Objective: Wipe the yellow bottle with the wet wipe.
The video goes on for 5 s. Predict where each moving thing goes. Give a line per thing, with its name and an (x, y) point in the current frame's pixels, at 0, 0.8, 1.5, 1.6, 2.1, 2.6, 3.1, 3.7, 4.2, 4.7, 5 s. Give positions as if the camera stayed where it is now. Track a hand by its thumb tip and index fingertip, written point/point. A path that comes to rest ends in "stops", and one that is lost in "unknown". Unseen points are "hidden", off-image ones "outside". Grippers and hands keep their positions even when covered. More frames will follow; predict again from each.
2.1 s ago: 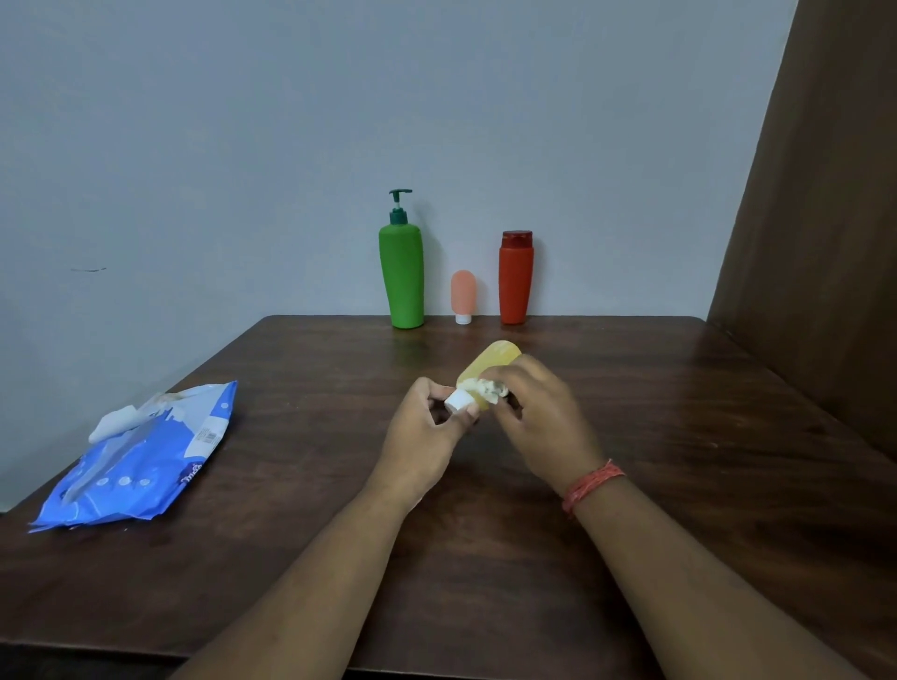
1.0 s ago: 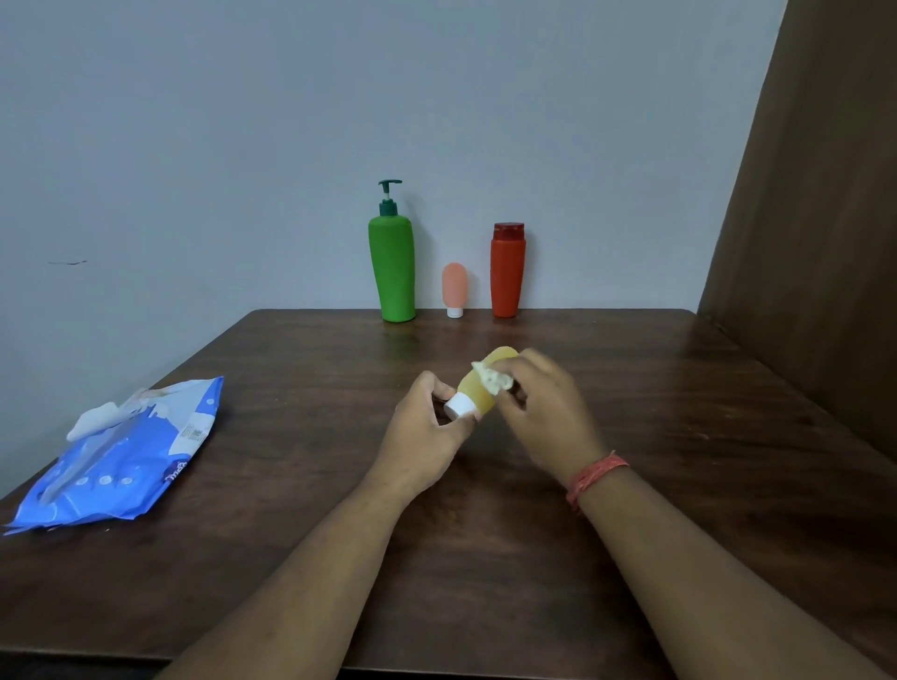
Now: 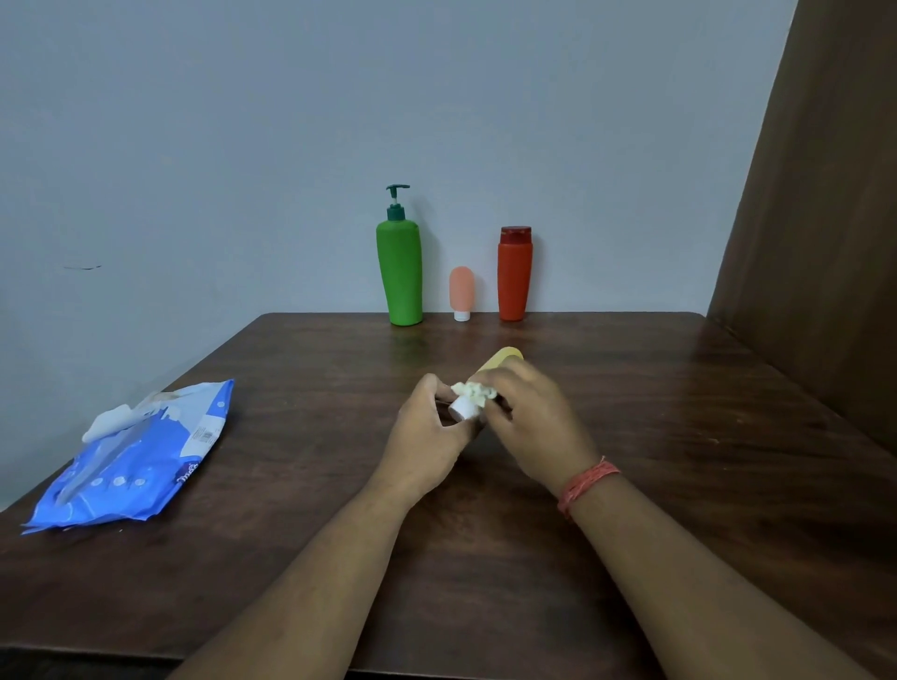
small yellow bottle with white cap: (488, 377) (497, 388) (495, 378) (492, 381) (490, 366) (490, 371) (479, 364) (495, 380) (500, 406) (488, 375) (495, 381)
crumpled white wet wipe: (475, 393) (526, 366) (475, 394) (513, 363) (528, 360) (517, 370) (500, 388) (534, 358) (494, 378) (490, 384) (510, 376)
left hand: (487, 415)/(461, 406) (494, 425)/(470, 408) (491, 415)/(466, 407) (488, 411)/(465, 403) (481, 411)/(462, 407) (490, 416)/(462, 413) (482, 409)/(456, 408) (504, 421)/(469, 417) (503, 429)/(478, 419) (489, 412)/(465, 408) (489, 415)/(466, 409)
right hand: (491, 397)/(470, 381) (533, 375)/(521, 360) (489, 397)/(467, 381) (525, 371)/(510, 354) (531, 366)/(523, 351) (520, 378)/(516, 369) (505, 393)/(502, 387) (533, 364)/(528, 357) (519, 382)/(502, 369) (504, 393)/(487, 377) (519, 370)/(521, 353)

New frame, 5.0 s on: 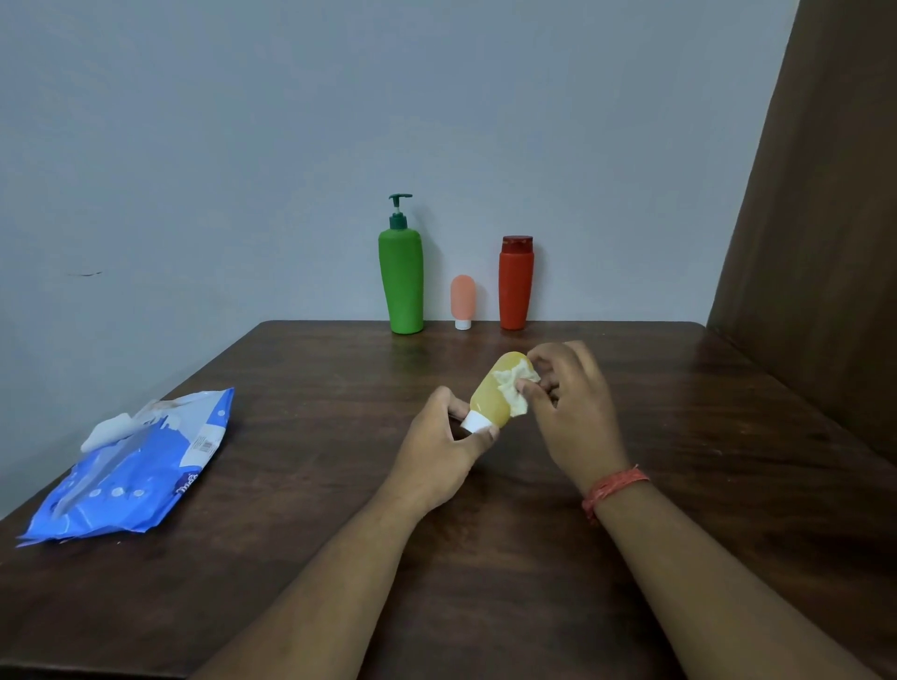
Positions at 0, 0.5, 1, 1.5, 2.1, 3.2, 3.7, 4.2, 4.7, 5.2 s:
small yellow bottle with white cap: (499, 391) (496, 372) (497, 375) (489, 381) (504, 393) (502, 401) (491, 380) (476, 370) stops
crumpled white wet wipe: (514, 386) (466, 407) (466, 414) (480, 398) (528, 364) (512, 371) (500, 380) (499, 395) (497, 394) (506, 389)
left hand: (493, 426)/(470, 419) (490, 429)/(466, 423) (488, 424)/(466, 419) (489, 420)/(467, 415) (493, 427)/(471, 416) (493, 428)/(474, 417) (481, 415)/(462, 411) stops
right hand: (523, 380)/(525, 363) (484, 420)/(464, 407) (492, 425)/(469, 411) (493, 400)/(482, 386) (535, 367)/(532, 359) (526, 375)/(514, 364) (507, 389)/(509, 383) (500, 393)/(504, 394) (494, 397)/(500, 396) (501, 394)/(494, 390)

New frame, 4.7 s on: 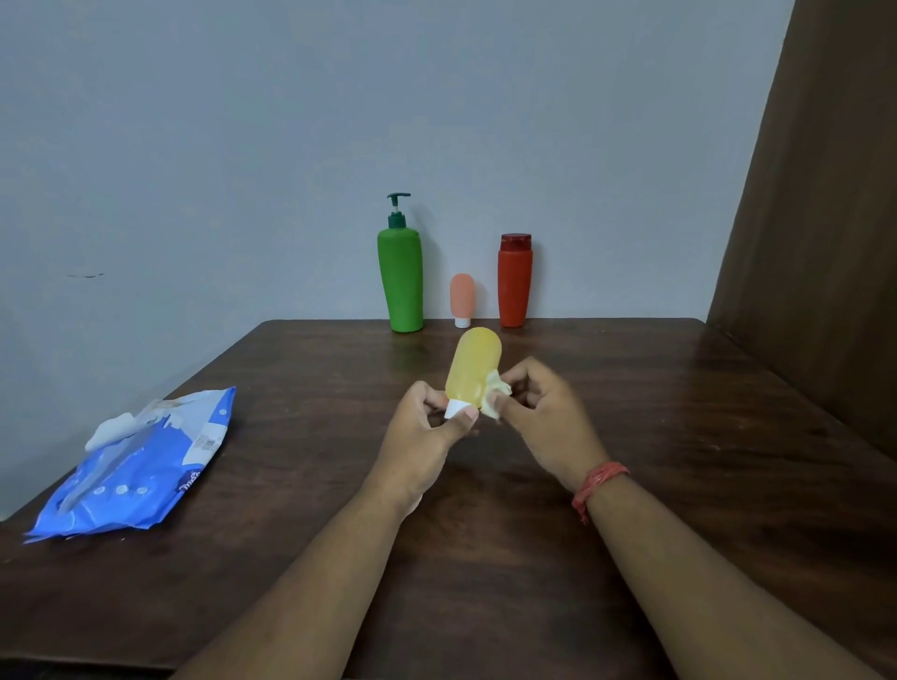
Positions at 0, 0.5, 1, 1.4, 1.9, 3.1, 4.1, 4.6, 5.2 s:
small yellow bottle with white cap: (472, 370) (477, 371) (493, 384) (480, 376) (482, 374) (473, 370) (487, 376) (475, 371) (470, 368)
crumpled white wet wipe: (495, 391) (504, 387) (531, 358) (505, 390) (510, 379) (477, 406) (498, 383) (483, 404) (475, 407)
left hand: (474, 408)/(452, 412) (475, 410)/(460, 415) (487, 423)/(469, 425) (476, 412)/(458, 417) (480, 411)/(465, 413) (460, 394)/(481, 407) (467, 397)/(489, 409) (462, 400)/(488, 404) (463, 398)/(464, 408)
right hand: (492, 394)/(498, 393) (499, 391)/(492, 388) (528, 360)/(527, 360) (496, 399)/(502, 402) (500, 386)/(507, 388) (479, 401)/(481, 397) (502, 383)/(506, 385) (484, 407)/(488, 404) (482, 404)/(486, 403)

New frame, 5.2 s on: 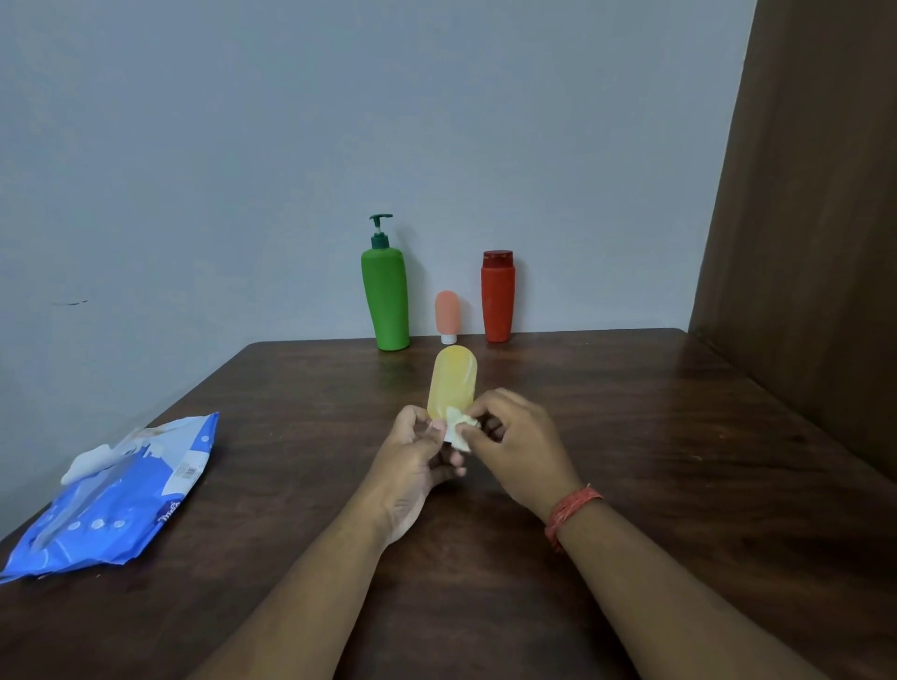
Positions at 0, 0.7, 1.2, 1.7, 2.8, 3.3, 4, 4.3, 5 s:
small yellow bottle with white cap: (451, 387) (465, 398) (484, 411) (472, 401) (468, 394) (460, 388) (489, 410) (479, 389) (492, 414)
crumpled white wet wipe: (457, 426) (481, 412) (501, 384) (482, 408) (499, 392) (485, 405) (522, 374) (456, 419) (517, 377)
left hand: (445, 417)/(446, 427) (451, 424)/(452, 435) (471, 429)/(468, 440) (455, 426)/(455, 439) (450, 422)/(459, 438) (447, 416)/(449, 431) (472, 432)/(468, 445) (465, 429)/(453, 439) (470, 433)/(463, 433)
right hand: (464, 423)/(468, 422) (483, 413)/(489, 415) (505, 388)/(502, 379) (485, 410)/(484, 405) (497, 392)/(492, 397) (481, 409)/(485, 414) (521, 380)/(516, 369) (471, 421)/(458, 407) (526, 382)/(518, 374)

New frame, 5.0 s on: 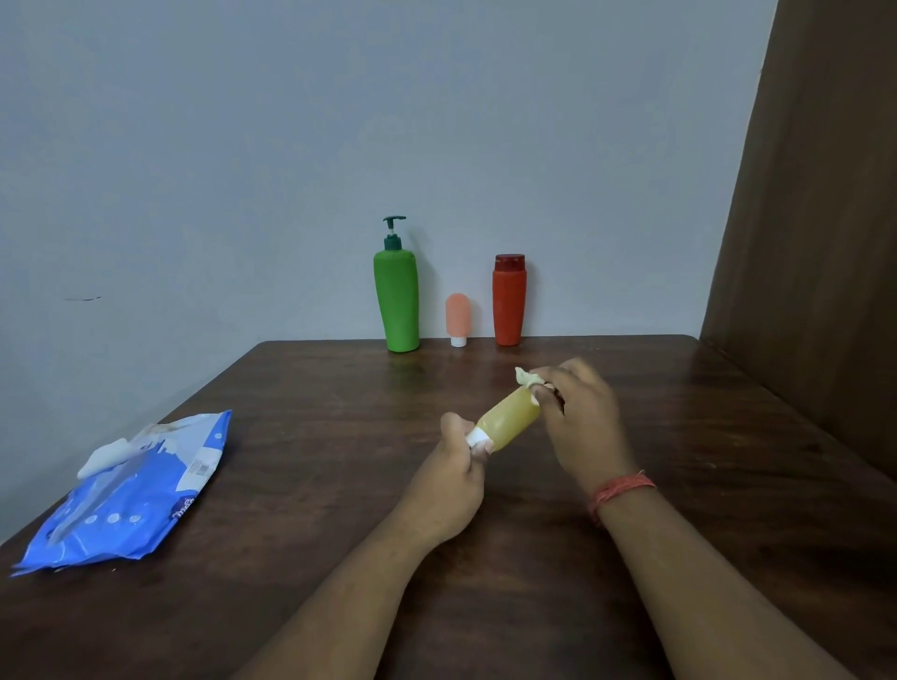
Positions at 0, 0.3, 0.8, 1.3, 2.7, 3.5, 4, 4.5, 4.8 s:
small yellow bottle with white cap: (506, 418) (486, 399) (484, 395) (468, 391) (506, 404) (465, 382) (441, 387) stops
crumpled white wet wipe: (531, 381) (509, 392) (520, 385) (489, 410) (544, 374) (487, 419) (489, 425) (483, 430) (496, 416)
left hand: (484, 436)/(477, 436) (467, 422)/(466, 436) (459, 419)/(462, 431) (455, 417)/(473, 424) (475, 428)/(496, 445) (455, 412)/(477, 426) (475, 418)/(469, 409) (467, 417)/(468, 408) (477, 419)/(471, 406)
right hand: (541, 387)/(532, 379) (511, 396)/(513, 396) (515, 389)/(518, 390) (483, 415)/(490, 420) (542, 374)/(541, 375) (479, 425)/(482, 435) (476, 429)/(465, 424) (470, 438)/(460, 431) (484, 421)/(476, 411)

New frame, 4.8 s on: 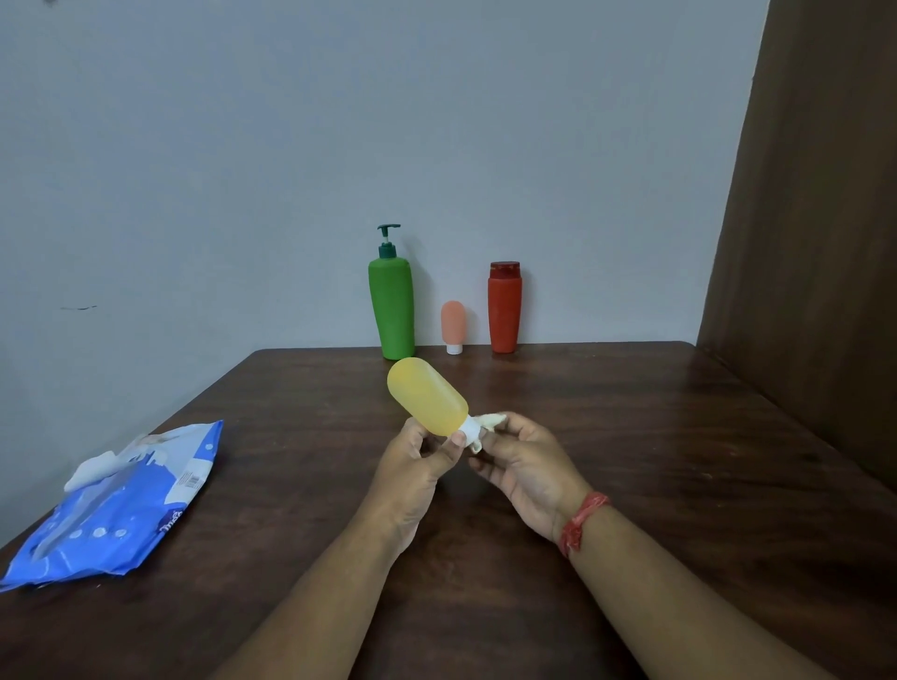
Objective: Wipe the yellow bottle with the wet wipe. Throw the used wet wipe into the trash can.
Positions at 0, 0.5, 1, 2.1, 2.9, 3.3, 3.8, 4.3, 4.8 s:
small yellow bottle with white cap: (430, 400) (422, 398) (469, 409) (534, 349) (557, 319) stops
crumpled white wet wipe: (488, 426) (487, 410) (550, 395) (609, 370) (609, 371) (611, 371) (565, 398) (492, 464) (467, 387)
left hand: (467, 430)/(463, 417) (451, 431)/(454, 420) (477, 445)/(444, 407) (538, 377)/(513, 361) (559, 344)/(538, 331) (559, 349)/(538, 335) (538, 393)/(537, 392) (490, 461)/(482, 469) (453, 377)/(451, 387)
right hand: (475, 431)/(468, 421) (489, 413)/(482, 402) (550, 393)/(546, 387) (606, 366)/(606, 360) (607, 371)/(604, 365) (609, 371)/(606, 364) (568, 400)/(560, 393) (501, 470)/(488, 461) (477, 383)/(469, 381)

